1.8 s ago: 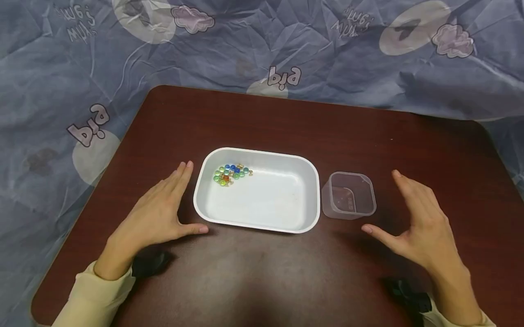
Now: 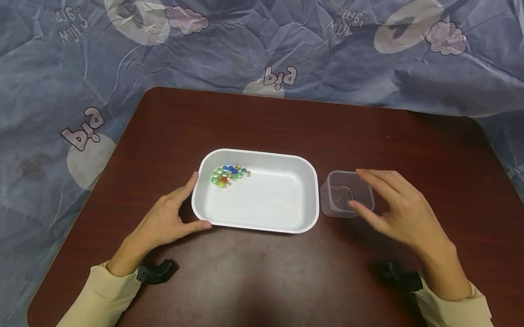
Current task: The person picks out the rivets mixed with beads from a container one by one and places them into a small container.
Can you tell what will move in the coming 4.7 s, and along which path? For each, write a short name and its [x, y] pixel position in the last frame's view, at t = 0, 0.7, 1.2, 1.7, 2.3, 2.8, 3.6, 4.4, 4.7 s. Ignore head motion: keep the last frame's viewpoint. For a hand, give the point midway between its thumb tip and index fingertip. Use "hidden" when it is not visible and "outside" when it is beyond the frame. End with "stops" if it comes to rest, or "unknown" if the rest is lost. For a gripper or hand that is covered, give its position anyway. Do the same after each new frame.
right hand: [361, 187] [345, 176] [335, 165] [320, 160] [305, 156] [292, 152] [272, 149] [255, 152] [257, 160]

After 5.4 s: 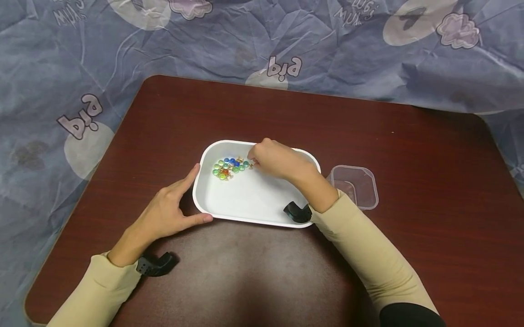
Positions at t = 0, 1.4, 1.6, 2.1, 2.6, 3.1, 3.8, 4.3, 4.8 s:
small gold rivet: [251, 166] [251, 165] [250, 165] [251, 165] [249, 166] [245, 167] [249, 158] [271, 159] [298, 157]
right hand: [266, 162] [260, 169] [260, 169] [260, 169] [260, 170] [254, 168] [258, 161] [280, 161] [309, 159]

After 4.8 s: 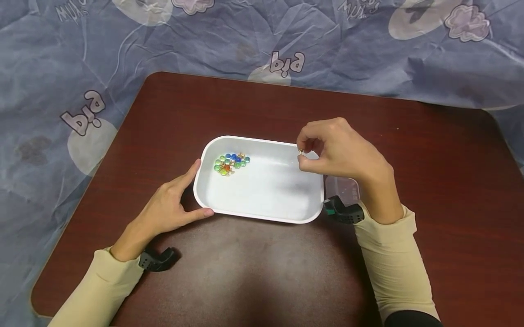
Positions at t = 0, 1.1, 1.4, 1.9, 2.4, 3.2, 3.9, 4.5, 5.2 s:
small gold rivet: [300, 153] [364, 140] [383, 139] [341, 177] stops
right hand: [312, 155] [373, 144] [390, 142] [396, 152] [394, 147] [384, 146] [351, 145] [328, 140] [301, 132]

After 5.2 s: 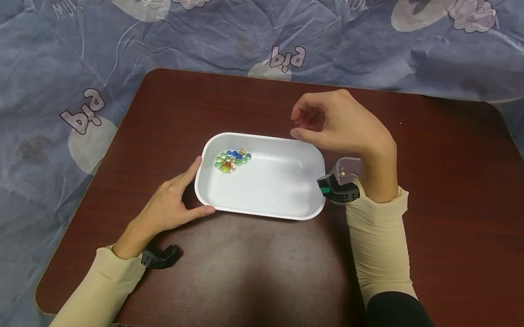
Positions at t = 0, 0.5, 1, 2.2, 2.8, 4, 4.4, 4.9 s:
right hand: [303, 128] [272, 132] [251, 127] [238, 159] [241, 167] [245, 166] [241, 166] [241, 164]

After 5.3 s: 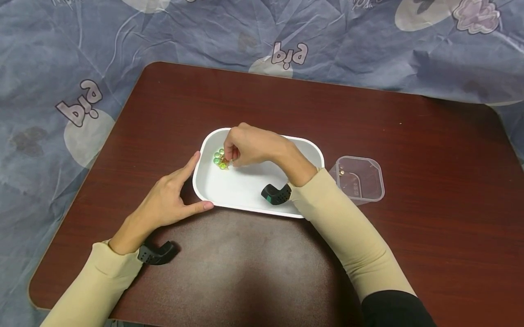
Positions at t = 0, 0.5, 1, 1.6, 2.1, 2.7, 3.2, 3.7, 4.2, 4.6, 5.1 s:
small gold rivet: [231, 163] [231, 157] [235, 148] [248, 141] [264, 146] [288, 141] [302, 141] [318, 138] [336, 142] [347, 147] [359, 148]
right hand: [240, 161] [241, 155] [245, 149] [256, 144] [271, 147] [295, 142] [309, 143] [327, 140] [346, 145] [356, 151] [367, 154]

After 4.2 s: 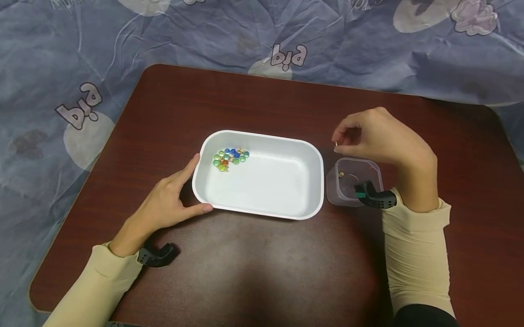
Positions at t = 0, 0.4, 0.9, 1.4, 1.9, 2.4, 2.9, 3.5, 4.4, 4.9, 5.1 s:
small gold rivet: [336, 144] [347, 148] [359, 150] [364, 155] hidden hidden hidden hidden hidden hidden hidden
right hand: [345, 147] [355, 152] [366, 155] [372, 161] [371, 162] [368, 161] [361, 157] [342, 148] [310, 145] [292, 146] [283, 146]

